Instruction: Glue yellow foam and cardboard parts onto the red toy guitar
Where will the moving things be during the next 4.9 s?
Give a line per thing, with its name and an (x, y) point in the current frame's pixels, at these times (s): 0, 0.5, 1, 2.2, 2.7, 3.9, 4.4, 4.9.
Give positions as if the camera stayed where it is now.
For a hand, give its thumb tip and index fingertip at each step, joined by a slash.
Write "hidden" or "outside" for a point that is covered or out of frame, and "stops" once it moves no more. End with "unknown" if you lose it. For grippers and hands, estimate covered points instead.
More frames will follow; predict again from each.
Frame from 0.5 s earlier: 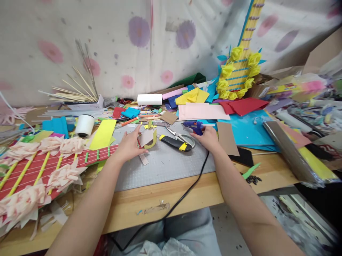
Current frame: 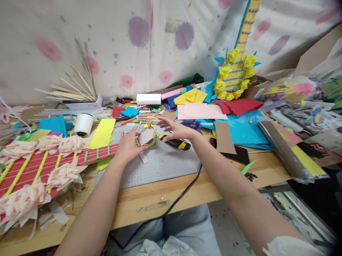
right hand: (163, 142)/(157, 120) (154, 142)/(149, 130) (154, 142)/(150, 131) (154, 143)/(149, 130) (154, 142)/(152, 131) stops

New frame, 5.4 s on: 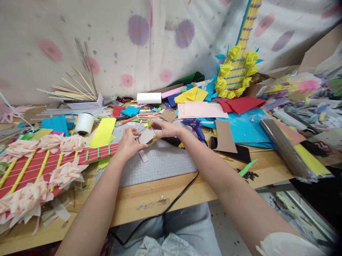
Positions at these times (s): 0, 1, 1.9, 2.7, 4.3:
left hand: (147, 145)/(137, 131) (151, 141)/(143, 123) (139, 151)/(132, 127) (141, 146)/(135, 123) (129, 149)/(125, 128)
right hand: (154, 140)/(152, 130) (155, 142)/(147, 126) (171, 124)/(171, 126) (177, 126)/(175, 131) (167, 133)/(167, 137)

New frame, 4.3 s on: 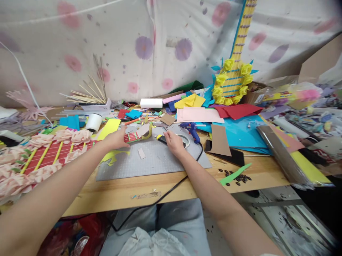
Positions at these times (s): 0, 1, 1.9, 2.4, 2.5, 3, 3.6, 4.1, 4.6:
red toy guitar with pink flowers: (64, 151) (103, 122) (111, 119) (132, 99) (135, 91) (139, 83) (142, 87) stops
black smartphone: (234, 157) (234, 157) (234, 157) (234, 157) (234, 157) (234, 157) (234, 157) (234, 157) (217, 149)
left hand: (130, 146)/(128, 128) (128, 98)/(106, 79) (136, 84)/(113, 69) (93, 90)/(88, 94) (95, 95)/(97, 101) (115, 97)/(122, 104) (116, 109)/(117, 111) (106, 138)/(104, 142) (97, 142)/(97, 144)
right hand: (164, 134)/(165, 137) (134, 134)/(134, 137) (125, 126)/(126, 128) (149, 103)/(151, 105) (151, 96)/(152, 98) (154, 87)/(155, 88) (164, 92)/(164, 92) (206, 129)/(208, 136) (225, 160)/(234, 149)

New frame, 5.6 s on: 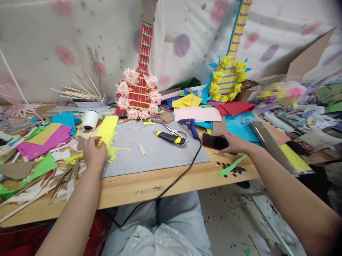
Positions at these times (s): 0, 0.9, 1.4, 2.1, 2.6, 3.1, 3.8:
black smartphone: (215, 142) (214, 137) (212, 133) (223, 131) (212, 124) (212, 128) (214, 130)
left hand: (103, 142)/(102, 138) (112, 147)/(114, 140) (101, 147)/(106, 144) (101, 147)/(106, 144) (101, 145)/(106, 143) (104, 145)/(107, 142) (134, 151)/(133, 142)
right hand: (220, 152)/(220, 138) (214, 147)/(221, 132) (206, 138)/(219, 131) (218, 130)/(217, 133) (204, 128)/(222, 123) (207, 131)/(218, 127) (160, 136)/(162, 130)

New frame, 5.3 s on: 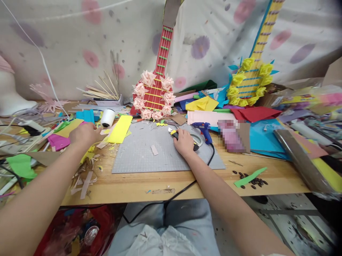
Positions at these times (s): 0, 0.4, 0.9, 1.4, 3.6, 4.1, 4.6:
bright yellow foam rectangle: (121, 129) (121, 129) (122, 128) (118, 120) (158, 132) (173, 123) (169, 130)
pale pink foam piece: hidden hidden hidden hidden (161, 146) (136, 132) (116, 129)
left hand: (103, 130)/(95, 129) (118, 135)/(112, 129) (120, 130)/(115, 129) (111, 117)/(108, 117) (155, 140)/(156, 136) (139, 137)/(139, 133) unknown
right hand: (176, 138)/(177, 132) (176, 138)/(177, 132) (176, 138)/(177, 132) (175, 138)/(177, 132) (163, 125)/(162, 121) (178, 119)/(177, 115) (171, 126)/(171, 123)

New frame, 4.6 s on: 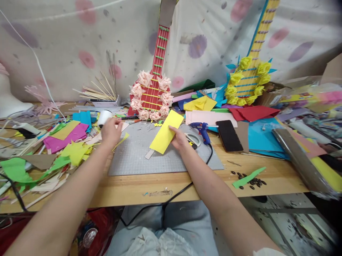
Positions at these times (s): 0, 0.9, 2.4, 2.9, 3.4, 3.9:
bright yellow foam rectangle: (167, 132) (169, 122) (169, 128) (166, 130) (157, 131) (155, 132)
mustard yellow foam piece: (66, 130) (66, 130) (100, 116) (148, 141) (145, 141) hidden
right hand: (169, 126)/(168, 124) (164, 125)/(166, 124) (167, 130)/(168, 128) (167, 131)/(165, 128) (155, 134)/(156, 132) (155, 134)/(157, 133)

